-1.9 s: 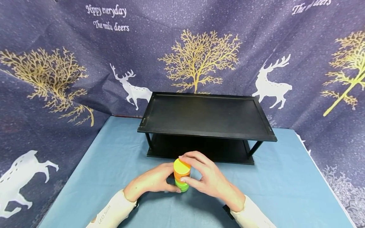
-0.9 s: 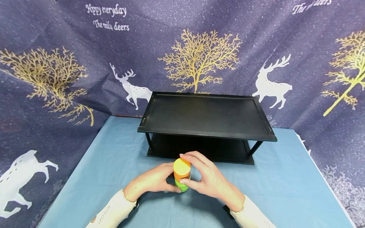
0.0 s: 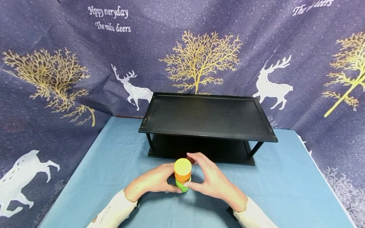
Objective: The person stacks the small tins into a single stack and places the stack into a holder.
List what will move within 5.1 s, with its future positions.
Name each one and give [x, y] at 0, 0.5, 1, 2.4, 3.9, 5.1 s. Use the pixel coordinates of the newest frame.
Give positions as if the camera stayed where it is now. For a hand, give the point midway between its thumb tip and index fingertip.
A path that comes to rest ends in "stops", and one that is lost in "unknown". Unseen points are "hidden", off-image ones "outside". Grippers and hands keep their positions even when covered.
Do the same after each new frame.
stack of orange and green tins: [183, 175] [183, 175] [183, 175] [183, 175] [185, 174] [191, 169]
right hand: [185, 171] [183, 179] [183, 182] [183, 182] [185, 182] [189, 180]

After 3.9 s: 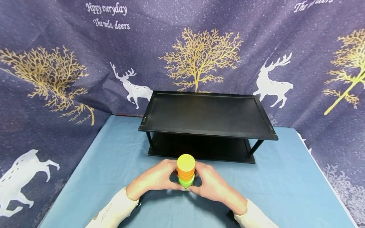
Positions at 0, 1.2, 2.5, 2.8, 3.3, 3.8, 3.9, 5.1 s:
stack of orange and green tins: [186, 172] [192, 167] [199, 153] [202, 147] [207, 135] [209, 123] [209, 120] [210, 103]
left hand: [186, 182] [190, 180] [197, 168] [200, 163] [202, 152] [205, 140] [205, 137] [206, 119]
right hand: [185, 180] [190, 178] [198, 166] [200, 160] [204, 149] [207, 137] [207, 134] [209, 115]

